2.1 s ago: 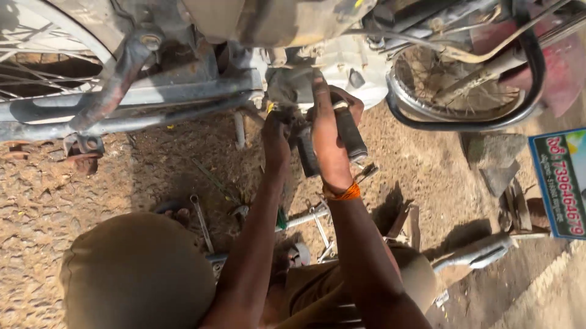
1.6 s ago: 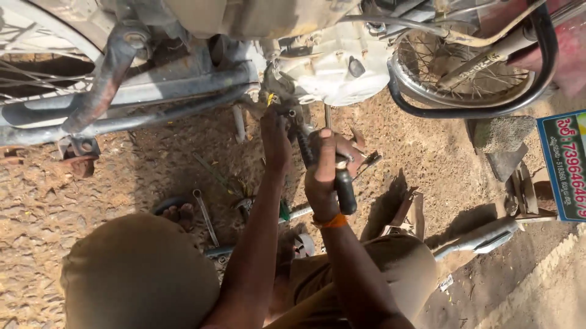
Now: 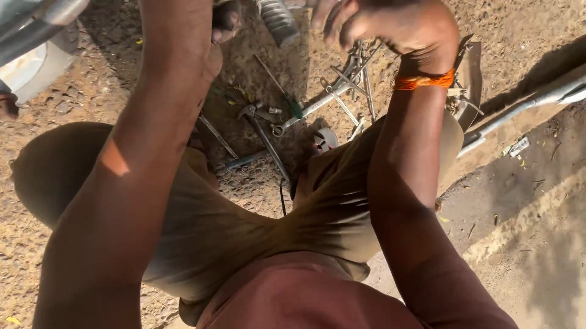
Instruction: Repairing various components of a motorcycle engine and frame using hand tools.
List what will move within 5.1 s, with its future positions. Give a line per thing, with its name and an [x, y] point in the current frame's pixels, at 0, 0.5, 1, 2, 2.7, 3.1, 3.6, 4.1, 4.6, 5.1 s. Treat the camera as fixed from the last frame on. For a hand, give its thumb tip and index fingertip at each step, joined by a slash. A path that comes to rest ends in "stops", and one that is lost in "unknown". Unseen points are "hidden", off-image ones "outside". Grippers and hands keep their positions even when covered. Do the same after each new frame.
chrome ratchet wrench with black grip: hidden [308, 6] [328, 16] [306, 37] [299, 63] [300, 62] [268, 69] [256, 59] [245, 67] [239, 75]
left hand: outside outside outside outside/[225, 1] outside/[223, 22] outside/[221, 27] outside/[222, 38] outside/[225, 31] outside/[211, 33] [216, 9]/[212, 36]
right hand: [319, 42]/[311, 18] [231, 119]/[234, 116] [237, 119]/[245, 111] [276, 38]/[274, 14] [248, 50]/[248, 23] [248, 41]/[249, 18] [244, 62]/[251, 28] [242, 53]/[250, 52] [222, 65]/[247, 64] [228, 60]/[242, 77]

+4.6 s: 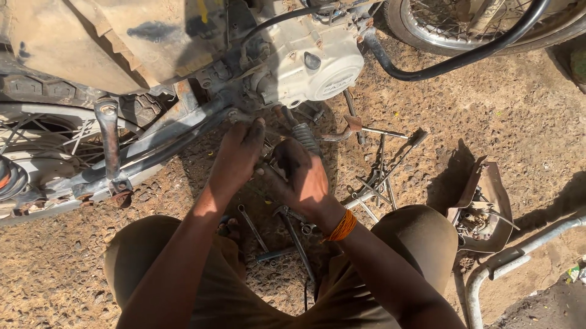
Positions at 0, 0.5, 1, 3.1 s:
chrome ratchet wrench with black grip: [279, 164] [275, 170] [273, 167] [226, 163]
left hand: [259, 122]/[258, 141] [262, 127]/[259, 143] [254, 125]/[251, 144] [188, 157]/[194, 149]
right hand: [261, 166]/[280, 164] [266, 161]/[276, 172] [259, 166]/[274, 165] [239, 174]/[248, 158]

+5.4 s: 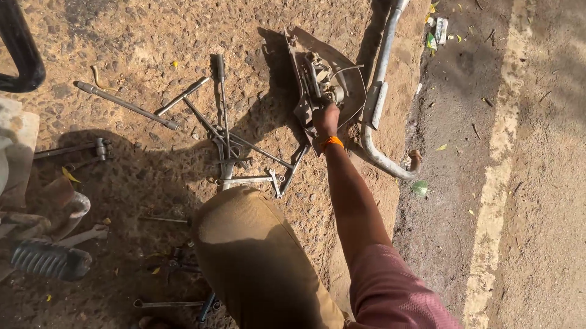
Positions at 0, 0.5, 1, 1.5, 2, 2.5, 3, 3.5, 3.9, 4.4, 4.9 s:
chrome ratchet wrench with black grip: [315, 84] [317, 121] [317, 121] [317, 121] [317, 121] [317, 121] [317, 121] [317, 121] [317, 121] hidden hidden
right hand: [318, 110]/[316, 98] [339, 120]/[338, 110] [43, 171]/[27, 153] outside outside outside outside outside outside outside outside

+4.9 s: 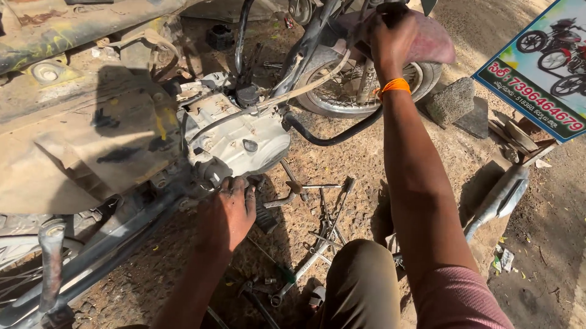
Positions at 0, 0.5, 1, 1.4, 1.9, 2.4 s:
dusty clutch cable: [302, 90] [299, 104] [301, 85] [199, 62] [244, 50] [247, 60]
left hand: [249, 193]/[238, 181] [242, 198]/[230, 190] [194, 189]/[183, 185] [184, 188]/[178, 185] [194, 174]/[189, 176] [188, 169]/[179, 153]
right hand: [380, 16]/[390, 10] [391, 27]/[387, 31] [351, 65]/[348, 70] [267, 9]/[261, 18] [262, 41]/[253, 59] [203, 171]/[208, 173]

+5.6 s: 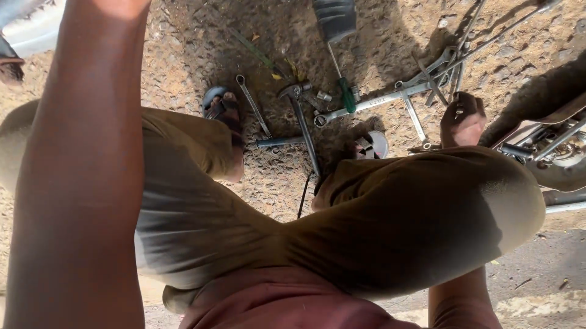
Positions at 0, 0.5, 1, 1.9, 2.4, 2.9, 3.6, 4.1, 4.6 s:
small steel spanner: [414, 117] [414, 117] [439, 103] [489, 75] outside outside hidden [297, 103] hidden
right hand: [464, 110]/[463, 105] [411, 114]/[415, 109] [378, 34]/[376, 19] [468, 85]/[474, 66] outside outside outside [302, 93]/[309, 94] [280, 97]/[280, 88]

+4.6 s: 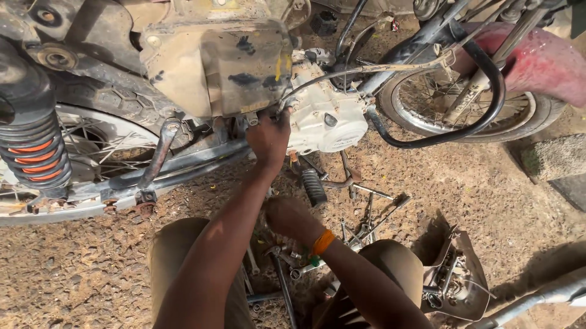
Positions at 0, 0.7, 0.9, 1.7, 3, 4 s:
left hand: [288, 112]/[273, 119] [287, 112]/[275, 110] [282, 115]/[276, 110] [279, 115]/[265, 104] [281, 113]/[268, 111] [278, 110]/[268, 103]
right hand: [270, 221]/[270, 216] [289, 111]/[295, 105] [281, 108]/[294, 105] [283, 108]/[292, 106] [283, 106]/[287, 103] [278, 104]/[286, 103]

